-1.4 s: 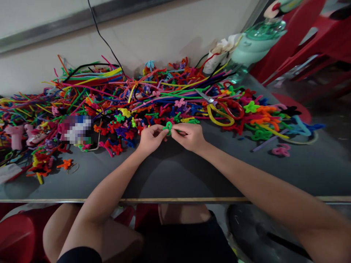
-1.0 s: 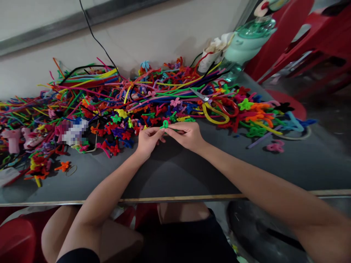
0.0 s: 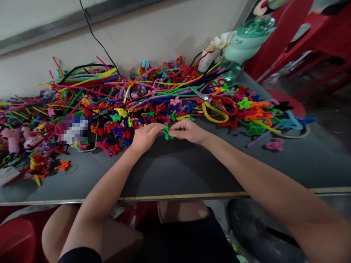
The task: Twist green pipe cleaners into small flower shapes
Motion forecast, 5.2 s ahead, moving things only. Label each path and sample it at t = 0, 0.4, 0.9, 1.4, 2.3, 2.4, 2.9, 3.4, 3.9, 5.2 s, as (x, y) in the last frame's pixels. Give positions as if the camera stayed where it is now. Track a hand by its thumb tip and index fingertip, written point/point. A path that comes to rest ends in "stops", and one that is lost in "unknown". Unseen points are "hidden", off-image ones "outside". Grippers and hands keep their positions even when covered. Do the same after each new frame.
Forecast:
left hand: (160, 129)/(165, 128) (161, 131)/(166, 128) (159, 131)/(166, 131) (160, 134)/(168, 132) (166, 133)/(166, 124) (169, 134)/(167, 124) (164, 127)/(166, 125) (163, 132)/(164, 129) (162, 132)/(164, 131) (160, 133)/(163, 135)
right hand: (167, 135)/(169, 139) (168, 133)/(167, 138) (168, 133)/(172, 139) (168, 141)/(179, 143) (165, 131)/(168, 136) (165, 131)/(168, 135) (164, 129)/(166, 132) (166, 130)/(167, 131) (165, 131)/(164, 132) (165, 134)/(165, 135)

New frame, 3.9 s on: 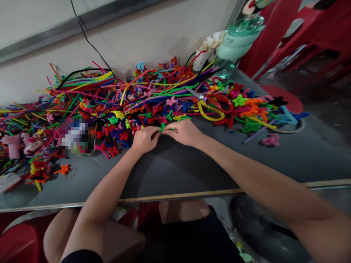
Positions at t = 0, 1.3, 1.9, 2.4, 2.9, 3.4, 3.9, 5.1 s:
left hand: (160, 132)/(161, 131) (158, 133)/(160, 135) (161, 130)/(161, 130) (157, 138)/(162, 137) (159, 126)/(158, 131) stops
right hand: (162, 131)/(162, 133) (162, 135)/(162, 136) (165, 128)/(164, 130) (163, 137)/(165, 138) (162, 127)/(162, 129) (162, 125)/(163, 128) (159, 127)/(159, 131) (172, 122)/(167, 121)

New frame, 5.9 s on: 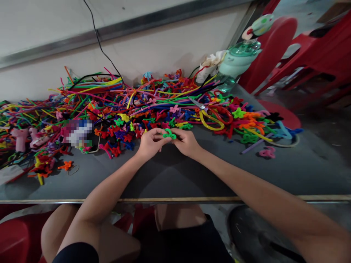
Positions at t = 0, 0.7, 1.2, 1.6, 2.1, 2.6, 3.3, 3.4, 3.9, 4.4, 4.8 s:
left hand: (172, 138)/(167, 134) (166, 134)/(161, 135) (158, 135)/(165, 130) (159, 135)/(165, 131) (165, 136)/(163, 133) (162, 136)/(161, 138) (163, 132)/(163, 128) (163, 131)/(163, 129) (161, 130)/(161, 132) (163, 131)/(163, 136) (163, 129)/(164, 136)

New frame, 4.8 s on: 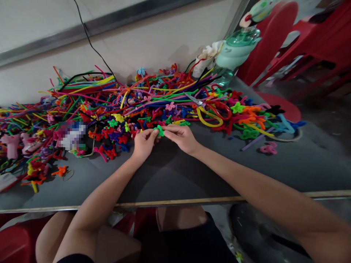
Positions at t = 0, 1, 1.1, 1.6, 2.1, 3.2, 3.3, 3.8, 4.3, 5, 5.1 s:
green pipe cleaner flower: (160, 131) (161, 134) (162, 139) (163, 137) (162, 132) (161, 133) (161, 133) (162, 131) (162, 132) (168, 142) (171, 150)
left hand: (159, 129)/(160, 136) (155, 133)/(160, 125) (156, 136)/(163, 132) (156, 139)/(163, 135) (158, 133)/(160, 132) (158, 134)/(153, 129) (158, 134)/(151, 132) (161, 134)/(154, 135) (160, 132)/(161, 132) (169, 145)/(168, 147) (173, 151)/(172, 153)
right hand: (163, 132)/(157, 131) (161, 136)/(161, 138) (160, 139)/(160, 140) (161, 137)/(159, 138) (161, 133)/(162, 137) (166, 134)/(163, 134) (165, 134)/(164, 135) (167, 130)/(165, 132) (162, 137)/(160, 130) (172, 133)/(174, 133) (170, 135)/(173, 134)

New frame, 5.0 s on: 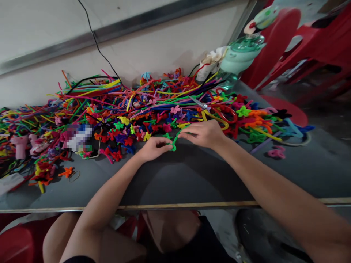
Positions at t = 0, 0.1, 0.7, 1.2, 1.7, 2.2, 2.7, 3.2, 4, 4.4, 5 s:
green pipe cleaner flower: (174, 145) (178, 153) (170, 141) (166, 135) (167, 140) (168, 143) (169, 142) (171, 144) (174, 143) (177, 148) (171, 138)
left hand: (176, 149)/(175, 150) (181, 154)/(178, 156) (173, 142)/(166, 134) (169, 137)/(165, 133) (161, 138)/(168, 136) (163, 143)/(168, 141) (162, 142)/(168, 139) (169, 148)/(170, 146) (167, 145)/(171, 143) (170, 150)/(172, 148) (171, 135)/(169, 142)
right hand: (178, 137)/(180, 136) (176, 139)/(179, 138) (168, 140)/(165, 139) (168, 139)/(165, 136) (169, 140)/(168, 143) (167, 144)/(168, 148) (167, 144)/(170, 147) (173, 149)/(175, 150) (175, 145)/(174, 146) (175, 151)/(172, 149) (172, 138)/(171, 138)

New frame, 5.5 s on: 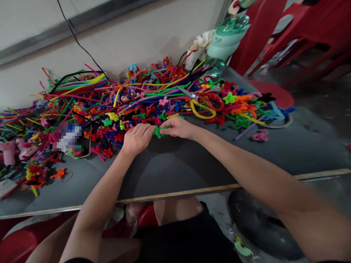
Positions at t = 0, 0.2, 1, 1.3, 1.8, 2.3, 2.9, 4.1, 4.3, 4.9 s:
green pipe cleaner flower: (157, 132) (158, 134) (158, 131) (157, 131) (156, 129) (157, 130) (155, 130) (157, 130) (155, 131) (158, 123)
right hand: (157, 134)/(158, 135) (158, 135)/(159, 136) (156, 132)/(157, 133) (157, 131)/(158, 132) (157, 128)/(158, 130) (158, 128)/(169, 137) (161, 128)/(155, 130) (161, 130)/(155, 130) (160, 132)/(154, 132) (163, 123)/(160, 121)

